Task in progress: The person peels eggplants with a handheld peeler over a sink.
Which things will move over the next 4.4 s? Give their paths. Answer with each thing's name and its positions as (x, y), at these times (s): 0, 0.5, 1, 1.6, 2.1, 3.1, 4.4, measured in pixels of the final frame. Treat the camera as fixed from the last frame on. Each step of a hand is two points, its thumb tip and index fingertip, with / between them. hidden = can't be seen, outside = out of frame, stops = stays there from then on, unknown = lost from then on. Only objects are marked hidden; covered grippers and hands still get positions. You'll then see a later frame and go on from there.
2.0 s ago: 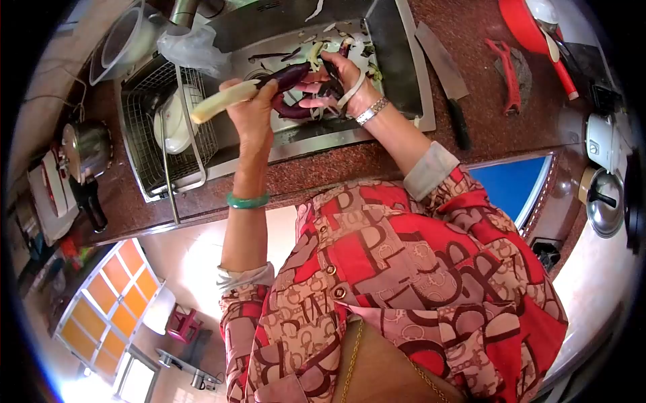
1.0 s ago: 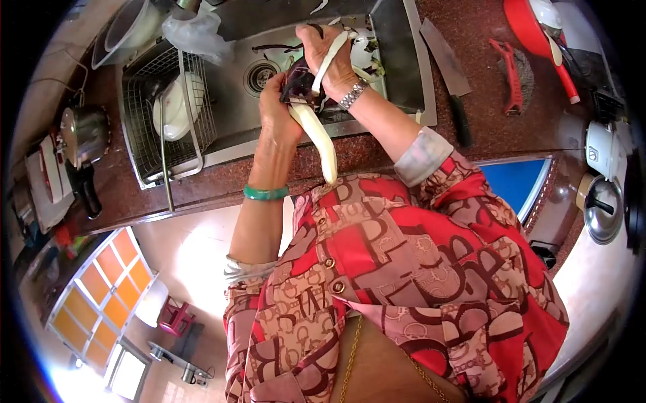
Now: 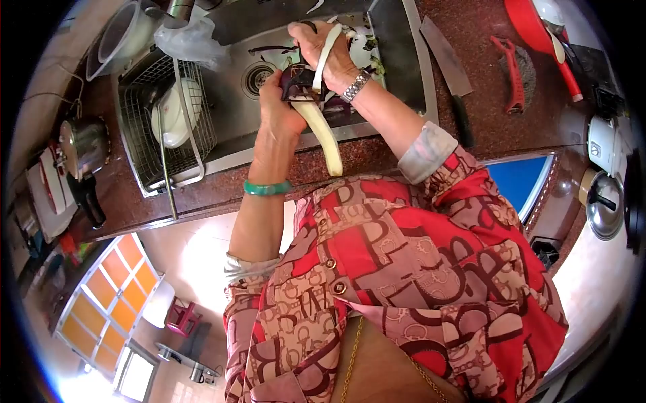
long curved eggplant: (308, 111) (302, 116) (305, 106) (300, 109) (290, 104) (301, 105) (306, 115)
black handheld peeler: (302, 77) (322, 40) (309, 70) (315, 38) (311, 37) (327, 37) (318, 49)
left hand: (276, 72)/(295, 67) (281, 67)/(306, 66) (275, 61)/(293, 62) (274, 74)/(303, 72) (265, 65)/(298, 64) (265, 63)/(293, 58) (292, 66)/(322, 90)
right hand: (288, 31)/(300, 44) (326, 5)/(328, 21) (299, 23)/(296, 36) (300, 7)/(296, 11) (321, 4)/(314, 13) outside/(321, 12) (303, 14)/(305, 34)

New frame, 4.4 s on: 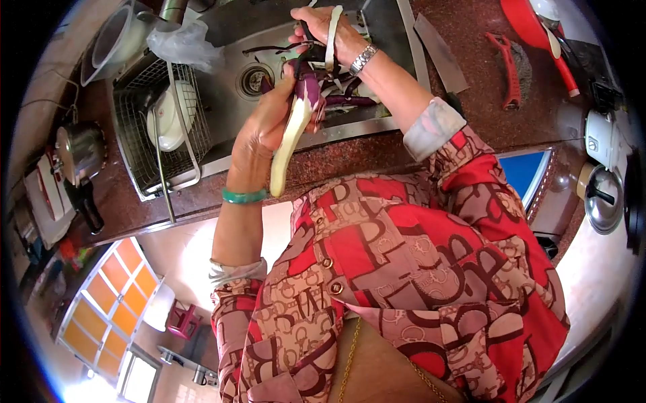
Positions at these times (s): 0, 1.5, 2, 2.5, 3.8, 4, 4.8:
long curved eggplant: (300, 115) (297, 122) (305, 130) (303, 125) (290, 114) (289, 113) (304, 135)
black handheld peeler: (311, 48) (328, 38) (321, 37) (318, 37) (307, 70) (306, 67) (318, 47)
left hand: (285, 67)/(315, 89) (290, 99)/(316, 91) (299, 107)/(316, 84) (293, 105)/(319, 90) (290, 95)/(292, 83) (287, 92)/(295, 85) (302, 113)/(312, 106)
right hand: (295, 13)/(298, 33) (319, 5)/(315, 16) (309, 2)/(305, 12) (301, 1)/(299, 15) (289, 31)/(297, 36) (289, 25)/(297, 37) (303, 14)/(310, 28)

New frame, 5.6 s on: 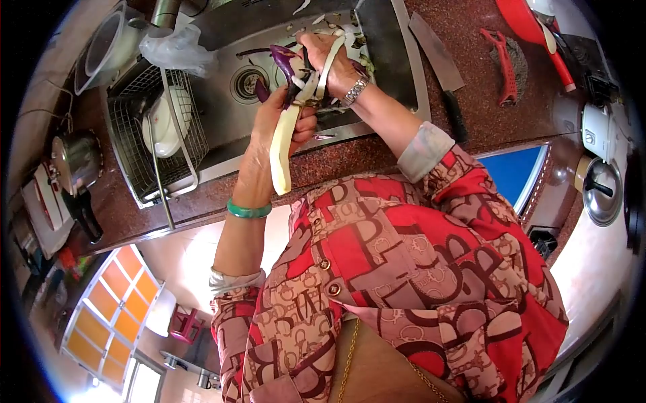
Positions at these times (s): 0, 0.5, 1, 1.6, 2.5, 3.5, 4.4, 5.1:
long curved eggplant: (290, 115) (293, 132) (289, 116) (283, 114) (296, 119) (292, 122) (304, 104) (303, 118)
black handheld peeler: (307, 79) (317, 35) (302, 84) (301, 61) (301, 68) (320, 30) (299, 60) (310, 60)
left hand: (290, 86)/(308, 97) (297, 114)/(309, 124) (275, 89)/(298, 96) (259, 91)/(282, 92) (290, 106)/(296, 100) (293, 101)/(297, 92) (320, 120)/(313, 109) (316, 107)/(315, 92)
right hand: (296, 41)/(305, 50) outside/(307, 7) (291, 47)/(304, 52) (297, 29)/(303, 44) (288, 24)/(297, 37) outside/(309, 12) (288, 21)/(292, 36) (304, 19)/(307, 34)

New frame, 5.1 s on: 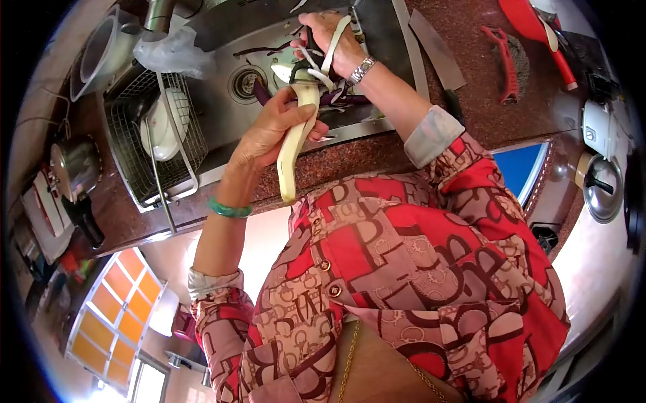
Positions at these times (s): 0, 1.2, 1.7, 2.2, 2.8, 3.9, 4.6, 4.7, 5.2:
long curved eggplant: (302, 121) (289, 121) (247, 34) (282, 35) stops
long purple eggplant with a yellowish tip: (270, 102) (270, 102) (270, 102) (289, 95) (290, 74) (299, 123) (275, 143) (268, 154) (255, 168)
black handheld peeler: (308, 60) (313, 18) (369, 37) (364, 51) (388, 35) (313, 65) (312, 30) (314, 27) (299, 36)
left hand: (316, 110)/(314, 94) (300, 105)/(301, 100) (255, 42)/(242, 22) (293, 113)/(295, 96) (295, 68)/(290, 69) (281, 80)/(294, 79) (267, 99)/(287, 94) (260, 112)/(283, 99) (285, 86)/(294, 92)
right hand: (301, 19)/(305, 34) outside (374, 3)/(367, 18) (366, 18)/(360, 32) (396, 1)/(385, 17) (325, 12)/(328, 24) outside/(304, 9) outside/(307, 8) outside/(295, 10)

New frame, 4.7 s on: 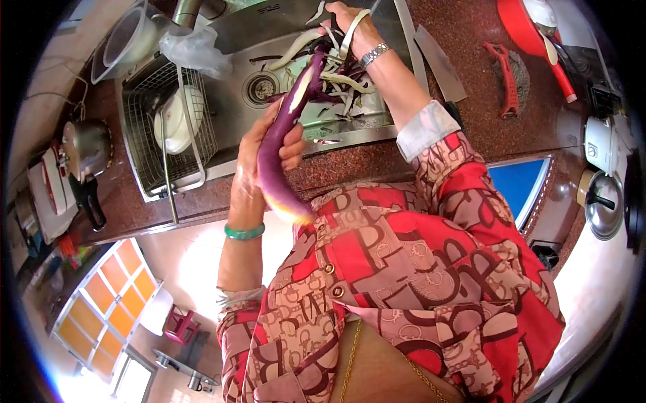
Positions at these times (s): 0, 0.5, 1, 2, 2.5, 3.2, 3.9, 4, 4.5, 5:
long purple eggplant with a yellowish tip: (276, 136) (265, 150) (269, 132) (259, 143) (288, 125) (287, 136) (286, 140) (278, 142) (288, 137) (284, 143)
black handheld peeler: (327, 38) (313, 46) (310, 53) (326, 44) (307, 71) (322, 47) (321, 47) (343, 32) (319, 47) (312, 60)
left hand: (271, 110)/(294, 100) (296, 89)/(305, 96) (286, 75)/(302, 79) (281, 88)/(301, 83) (286, 86)/(305, 91) (291, 87)/(305, 95) (292, 90)/(319, 91) (286, 101)/(318, 94) (283, 88)/(300, 102) (285, 91)/(301, 102)
right hand: (327, 5)/(322, 20) (313, 9)/(311, 20) (323, 14)/(328, 32) (330, 10)/(329, 28) (319, 32)/(315, 48) (334, 11)/(339, 27) (329, 13)/(334, 27) (349, 8)/(348, 28) (328, 15)/(331, 36) (322, 20)/(327, 39)

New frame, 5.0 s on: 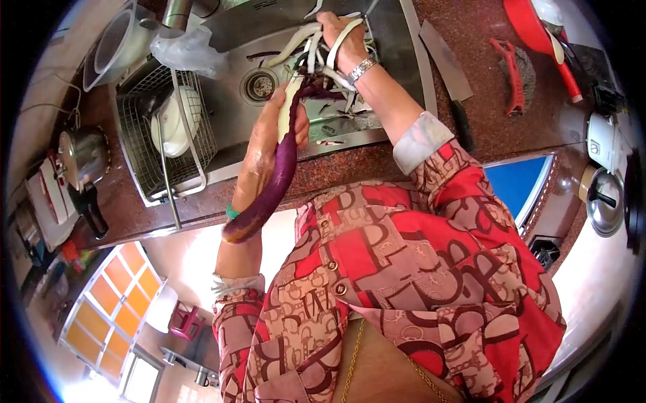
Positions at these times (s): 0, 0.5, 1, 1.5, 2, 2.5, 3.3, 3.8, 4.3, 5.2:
long purple eggplant with a yellowish tip: (287, 151) (285, 155) (280, 155) (274, 157) (292, 144) (291, 146) (290, 147) (291, 153) (287, 140) (304, 141)
black handheld peeler: (311, 56) (304, 68) (326, 42) (351, 31) (302, 74) (316, 53) (307, 66) (313, 66) (308, 75) (321, 50)
left hand: (284, 92)/(301, 103) (284, 95)/(292, 88) (272, 106)/(298, 107) (269, 107)/(285, 114) (282, 78)/(302, 87) (280, 80)/(297, 94) (285, 83)/(302, 102) (285, 91)/(301, 98) (277, 87)/(295, 95) (254, 84)/(269, 86)
right hand: (320, 15)/(326, 34) (312, 27)/(321, 46) (337, 13)/(346, 25) (365, 4)/(364, 16) (305, 34)/(313, 52) (319, 19)/(315, 33) (314, 22)/(325, 42) (316, 26)/(325, 40) (309, 34)/(311, 56) (320, 19)/(308, 37)

